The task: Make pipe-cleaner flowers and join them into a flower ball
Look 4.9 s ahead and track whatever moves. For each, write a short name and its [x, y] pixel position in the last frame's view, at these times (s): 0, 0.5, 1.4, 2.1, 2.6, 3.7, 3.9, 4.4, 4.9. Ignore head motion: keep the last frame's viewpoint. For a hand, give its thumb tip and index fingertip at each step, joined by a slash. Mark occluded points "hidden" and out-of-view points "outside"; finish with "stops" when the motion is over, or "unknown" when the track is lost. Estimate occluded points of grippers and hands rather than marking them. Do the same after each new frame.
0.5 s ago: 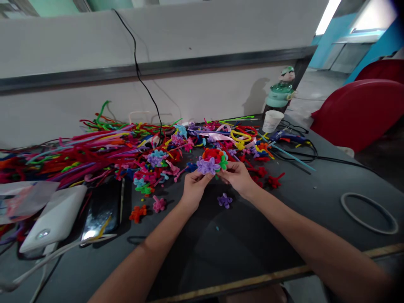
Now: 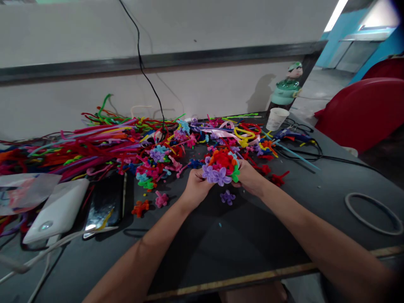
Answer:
multicolored pipe-cleaner flower ball: [221, 167] [218, 163] [212, 160] [212, 161] [211, 159] [213, 165] [217, 168] [217, 169] [203, 159]
left hand: [224, 178]/[220, 180] [223, 172]/[215, 180] [219, 167]/[217, 172] [220, 167]/[218, 167] [218, 167]/[221, 171] [219, 173]/[223, 169] [223, 178]/[227, 169] [229, 182]/[228, 167] [215, 164]/[210, 159]
right hand: [222, 177]/[231, 177] [222, 176]/[231, 155] [220, 166]/[225, 169] [222, 166]/[222, 164] [223, 165]/[224, 165] [228, 166]/[231, 171] [234, 165]/[234, 171] [232, 169]/[233, 172] [220, 166]/[219, 170]

